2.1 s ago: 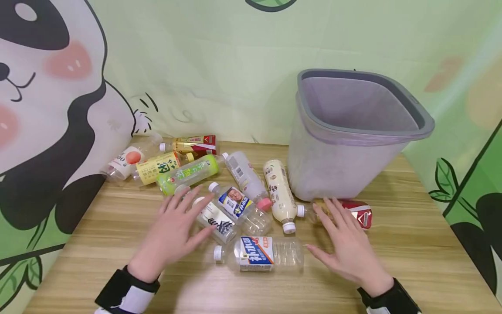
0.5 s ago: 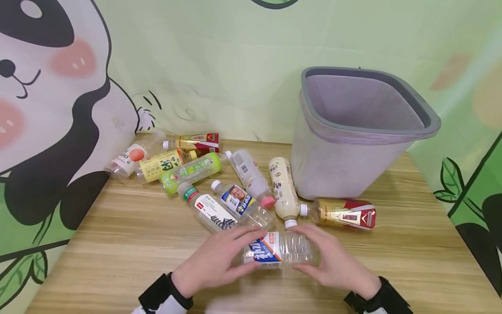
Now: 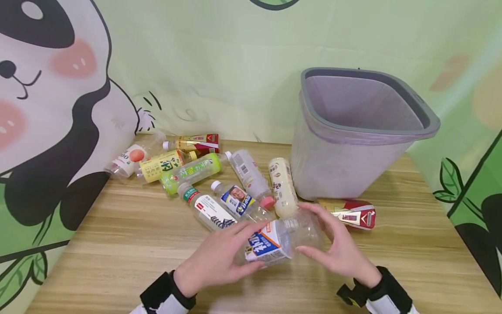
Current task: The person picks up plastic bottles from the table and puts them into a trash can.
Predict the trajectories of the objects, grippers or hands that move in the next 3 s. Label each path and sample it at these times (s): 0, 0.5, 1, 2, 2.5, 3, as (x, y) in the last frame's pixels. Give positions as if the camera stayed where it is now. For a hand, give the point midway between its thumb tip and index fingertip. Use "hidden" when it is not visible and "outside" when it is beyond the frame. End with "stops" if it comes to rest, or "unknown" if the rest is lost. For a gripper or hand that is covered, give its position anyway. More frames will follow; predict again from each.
clear bottle with blue, white and orange label: (276, 240) (269, 208) (281, 211) (306, 122) (343, 66) (336, 82)
left hand: (262, 235) (255, 208) (259, 208) (255, 191) unknown
right hand: (293, 220) (285, 206) (280, 205) (312, 124) (347, 71) (334, 78)

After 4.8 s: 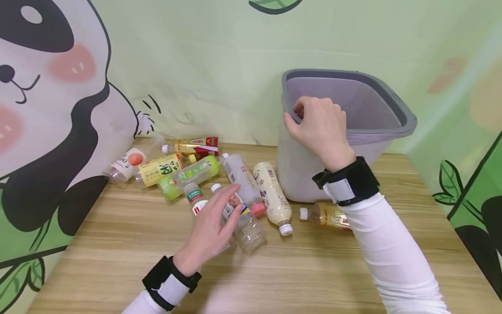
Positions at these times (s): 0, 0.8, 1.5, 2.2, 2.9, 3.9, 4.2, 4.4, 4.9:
clear bottle with green neck band and white label: (202, 210) (210, 221) (209, 222) (208, 223) (213, 217) (237, 194) (242, 198) (243, 197) (251, 184)
left hand: (239, 193) (206, 195) (209, 196) (210, 199) (214, 190) (228, 182) (232, 183) (232, 184) (228, 180)
right hand: (285, 117) (258, 168) (243, 193) (243, 194) (248, 195) (250, 193) (252, 192) (252, 193) (256, 181)

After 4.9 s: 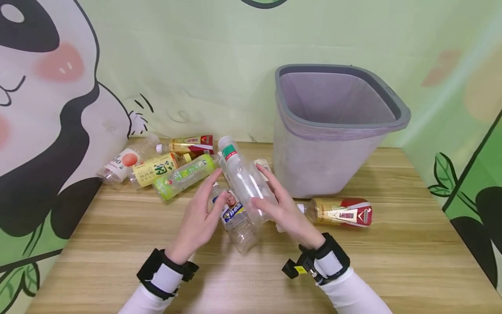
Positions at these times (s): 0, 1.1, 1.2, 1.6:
clear bottle with green neck band and white label: (246, 183) (285, 82) (298, 73) (321, 75)
right hand: (252, 179) (291, 79) (302, 73) (314, 73)

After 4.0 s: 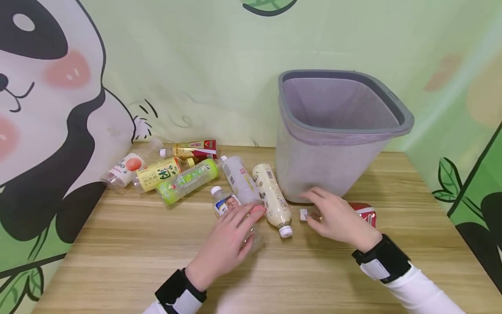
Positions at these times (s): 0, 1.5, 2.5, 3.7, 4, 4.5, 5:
bottle with gold and red label: (340, 217) (333, 228) (314, 228) (282, 193) (281, 173) (291, 114) (328, 78)
right hand: (296, 202) (318, 220) (299, 212) (271, 178) (268, 160) (282, 111) (328, 69)

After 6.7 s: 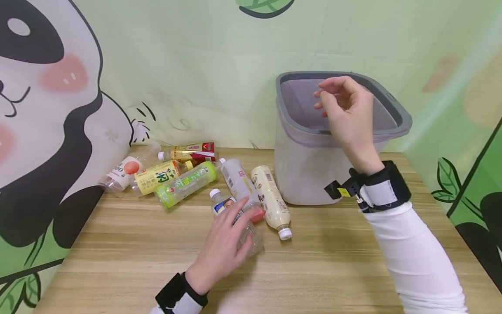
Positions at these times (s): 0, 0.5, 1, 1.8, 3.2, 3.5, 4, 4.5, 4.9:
clear bottle with blue portrait label: (237, 222) (237, 222) (237, 222) (240, 225) (242, 241) (244, 239) (243, 206) (242, 198) (249, 196)
left hand: (252, 217) (243, 212) (232, 208) (238, 220) (244, 235) (243, 232) (236, 205) (235, 194) (243, 197)
right hand: (313, 96) (293, 144) (271, 176) (271, 183) (276, 186) (276, 186) (280, 185) (262, 189) (258, 187)

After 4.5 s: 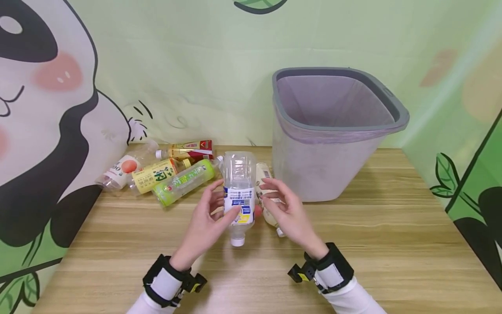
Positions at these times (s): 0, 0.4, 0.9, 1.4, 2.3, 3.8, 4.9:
clear bottle with blue portrait label: (239, 196) (246, 194) (252, 193) (254, 192) (257, 182) (289, 82) (307, 99)
left hand: (232, 192) (240, 195) (242, 196) (237, 196) (228, 197) (229, 198) (234, 201)
right hand: (259, 187) (255, 185) (255, 188) (257, 187) (260, 181) (294, 92) (321, 77)

